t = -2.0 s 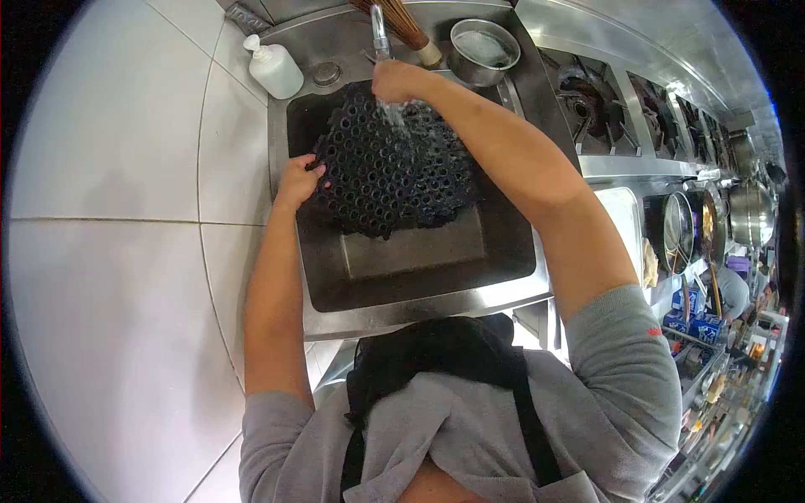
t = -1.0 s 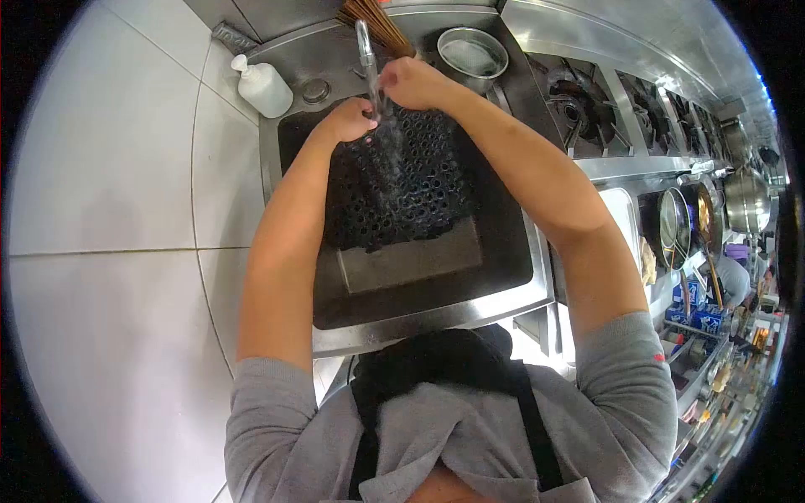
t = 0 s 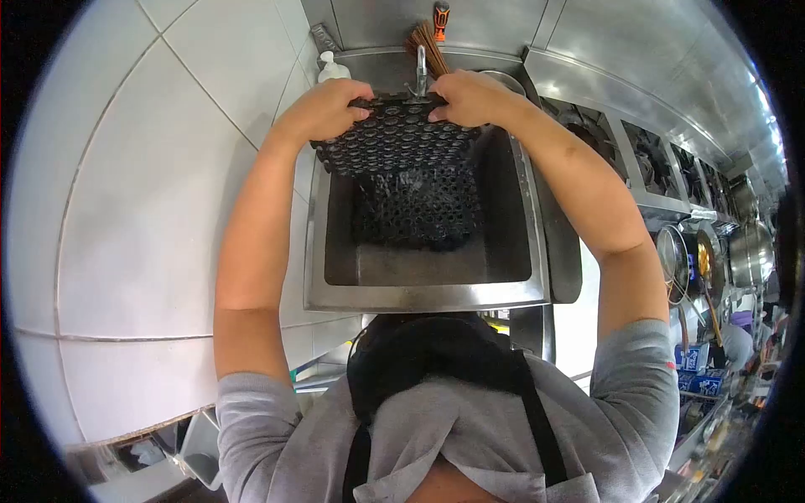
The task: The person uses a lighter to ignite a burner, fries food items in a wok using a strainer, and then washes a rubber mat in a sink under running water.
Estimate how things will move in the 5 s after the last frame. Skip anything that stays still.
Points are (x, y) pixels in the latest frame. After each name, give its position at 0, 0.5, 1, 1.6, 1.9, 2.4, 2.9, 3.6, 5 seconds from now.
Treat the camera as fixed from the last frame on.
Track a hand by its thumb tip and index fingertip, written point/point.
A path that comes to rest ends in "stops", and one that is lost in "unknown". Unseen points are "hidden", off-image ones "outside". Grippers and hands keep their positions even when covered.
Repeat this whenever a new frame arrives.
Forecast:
black perforated rubber mat: (395, 136) (428, 265) (437, 159) (602, 202) (631, 306) (603, 317) (610, 292) stops
black perforated rubber mat: (418, 207) (418, 207) (418, 207) (418, 207) (418, 207) (418, 207) (418, 207) (417, 184) (443, 133)
left hand: (366, 115)/(366, 104) (405, 262)/(410, 250) (373, 200)/(371, 199) (547, 169)/(546, 156) (638, 267)/(631, 261) (616, 287)/(609, 275) (452, 90)/(452, 92) (390, 203)/(370, 206) (426, 127)/(429, 111)
right hand: (437, 118)/(439, 104) (459, 259)/(454, 251) (497, 186)/(494, 179) (630, 270)/(642, 273) (628, 351)/(630, 361) (605, 355)/(610, 364) (596, 260)/(606, 252) (450, 198)/(467, 195) (466, 137)/(473, 122)

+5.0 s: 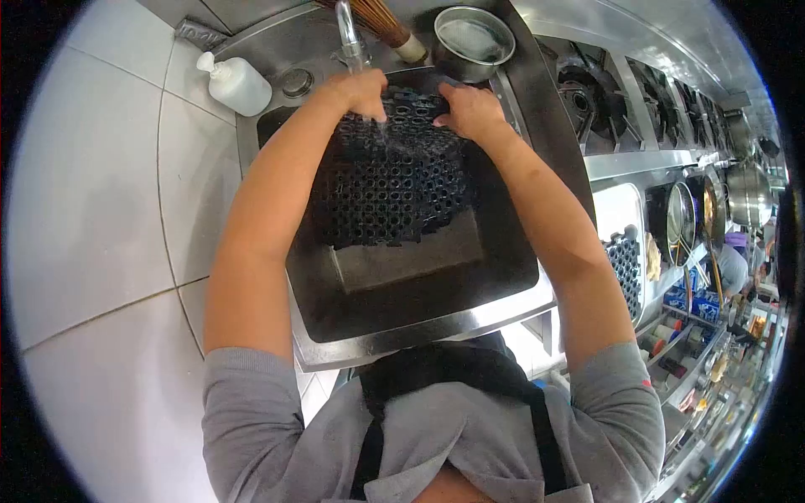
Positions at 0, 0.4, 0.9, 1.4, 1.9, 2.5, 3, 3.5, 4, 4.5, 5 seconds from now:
black perforated rubber mat: (405, 128) (411, 132) (420, 129) (388, 133) (407, 118) (386, 118) (366, 129) (347, 138) (341, 141) (344, 145) (334, 150)
left hand: (378, 118)/(377, 89) (388, 120)/(394, 90) (392, 129)/(399, 103) (348, 142)/(358, 114) (355, 135)/(363, 116) (345, 141)/(347, 120) (324, 158)/(326, 140) (309, 182)/(308, 165) (309, 182)/(305, 166) (309, 187)/(305, 169) (296, 176)/(287, 154)
right hand: (440, 122)/(446, 95) (459, 127)/(465, 107) (472, 134)/(475, 108) (408, 134)/(381, 98) (381, 151)/(374, 95) (404, 135)/(401, 85) (389, 146)/(366, 98) (394, 154)/(366, 121) (372, 152)/(355, 104) (389, 136)/(380, 109) (364, 131)/(360, 115)

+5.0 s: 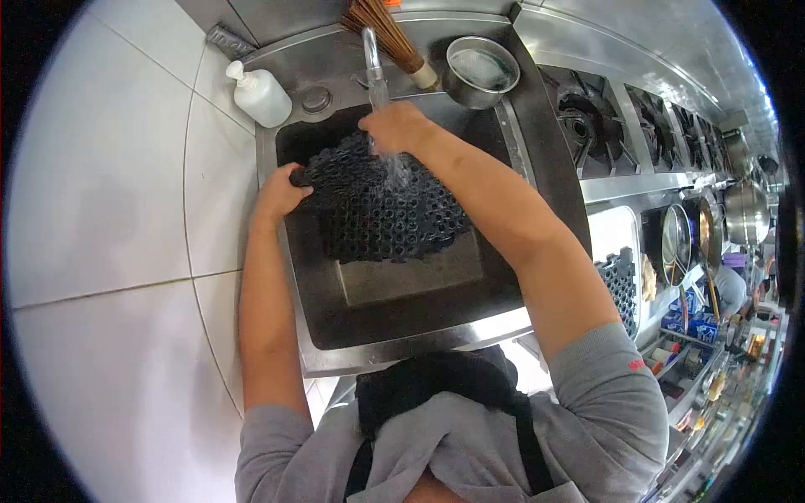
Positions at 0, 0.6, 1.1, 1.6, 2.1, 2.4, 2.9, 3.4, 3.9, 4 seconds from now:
black perforated rubber mat: (350, 166) (424, 162) (431, 171) (346, 169) (372, 159) (372, 161) (381, 163) (385, 157) (391, 169) (389, 171)
left hand: (311, 187)/(304, 166) (399, 148)/(401, 112) (399, 166)/(392, 153) (421, 157)/(408, 141) (352, 159)/(349, 130) (355, 167)/(347, 140) (365, 162)/(358, 148) (363, 165)/(360, 154) (353, 191)/(344, 172) (357, 187)/(347, 169)
right hand: (378, 149)/(375, 134) (477, 161)/(485, 140) (484, 176)/(488, 147) (432, 155)/(434, 117) (418, 145)/(410, 115) (394, 183)/(395, 132) (401, 183)/(386, 131) (400, 184)/(388, 144) (414, 163)/(396, 134) (408, 166)/(388, 136)

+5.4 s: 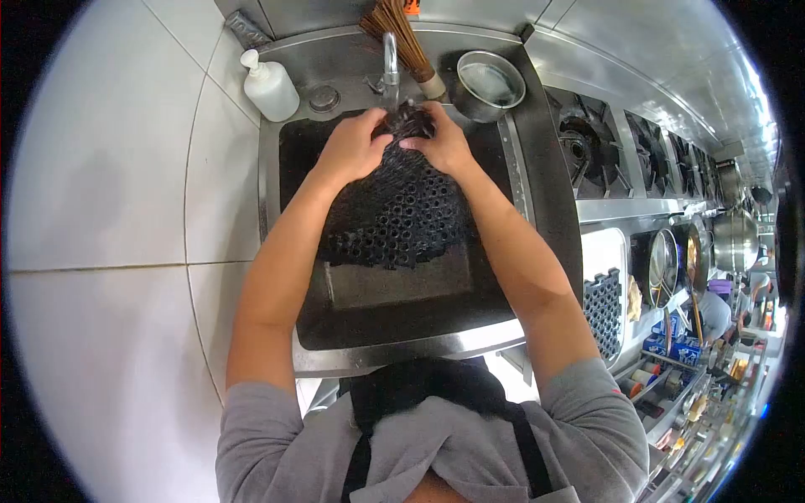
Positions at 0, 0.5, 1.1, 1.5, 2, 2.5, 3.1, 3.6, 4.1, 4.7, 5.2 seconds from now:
black perforated rubber mat: (392, 170) (397, 160) (403, 168) (409, 186) (412, 177) (412, 291) (415, 338) (445, 266) (428, 270) (615, 314) (600, 344)
left hand: (391, 138)/(384, 114) (386, 167)/(376, 141) (368, 178)/(363, 145) (403, 158)/(410, 131) (387, 156)/(399, 136) (377, 309)/(390, 292) (377, 352)/(387, 337) (324, 267)/(337, 258) (374, 303)/(361, 279) (609, 304)/(604, 268) (604, 322)/(601, 304)
right hand: (404, 143)/(421, 107) (428, 165)/(417, 124) (387, 198)/(382, 142) (436, 156)/(433, 133) (455, 172)/(447, 141) (459, 301)/(449, 289) (454, 346)/(436, 331) (514, 314)/(512, 274) (491, 309)/(496, 287) (633, 372)/(636, 359) (599, 378)/(596, 386)

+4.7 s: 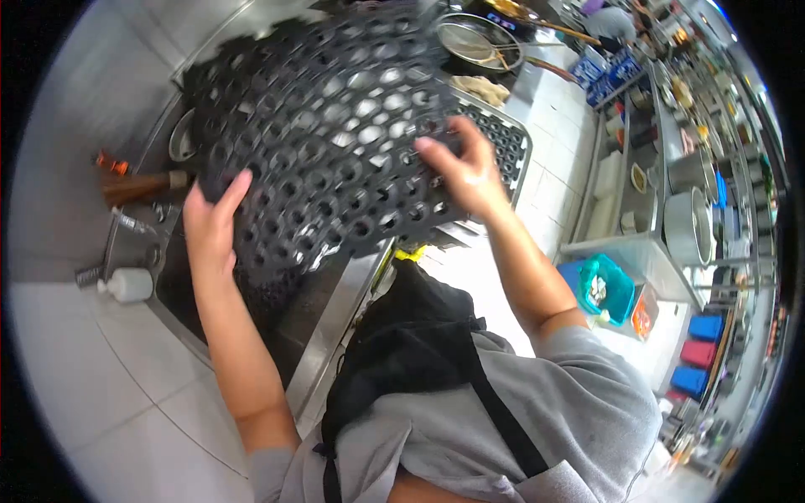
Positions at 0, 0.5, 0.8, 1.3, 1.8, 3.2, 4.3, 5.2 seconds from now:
black perforated rubber mat: (324, 145) (469, 152) (467, 155) (430, 134) stops
black perforated rubber mat: (219, 289) (219, 289) (219, 289) (219, 289) (247, 261) (167, 284) (183, 235) (186, 240)
left hand: (245, 172)/(237, 158) (438, 135)/(425, 129) (423, 138)/(413, 130) (174, 179)/(182, 180) (233, 290)/(232, 300) (177, 282)/(155, 296) (192, 261)/(181, 267) (197, 250)/(189, 248)
right hand: (418, 144)/(437, 127) (509, 172)/(525, 179) (512, 174)/(526, 176) (393, 150)/(396, 136) (271, 253)/(278, 236) (199, 243)/(185, 239) (202, 259)/(179, 240) (216, 215)/(211, 200)

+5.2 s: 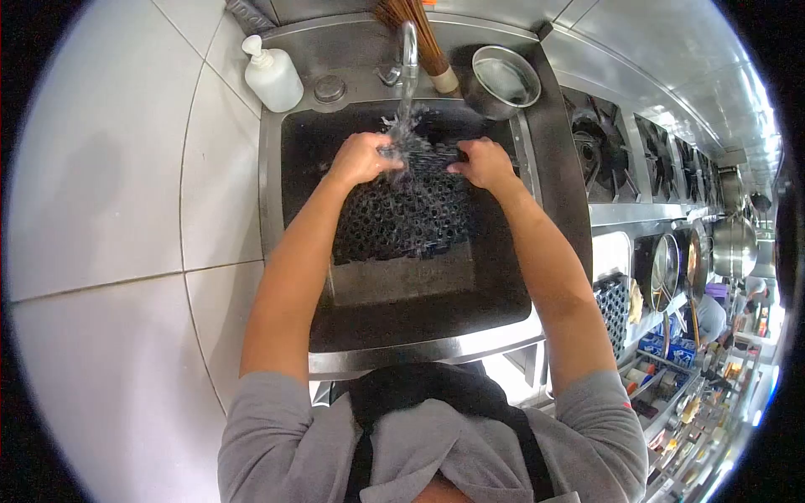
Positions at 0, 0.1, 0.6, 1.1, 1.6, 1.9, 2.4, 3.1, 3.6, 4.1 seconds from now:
black perforated rubber mat: (421, 161) (408, 165) (373, 160) (387, 168) (386, 167) (385, 171) (400, 163) (406, 154) (420, 172) (371, 181)
left hand: (400, 167)/(389, 149) (384, 168)/(373, 151) (359, 170)/(353, 132) (392, 169)/(382, 149) (388, 164)/(377, 137) (417, 169)/(414, 151) (363, 168)/(350, 152) (376, 175)/(365, 164) (384, 183)/(372, 170) (331, 202)/(319, 188)
right hand: (452, 169)/(461, 150) (440, 168)/(448, 148) (412, 153)/(412, 132) (405, 143)/(421, 125) (414, 153)/(428, 122) (421, 172)/(436, 136) (424, 157)/(422, 133) (393, 199)/(391, 162) (416, 209)/(407, 171) (405, 171)/(409, 136)

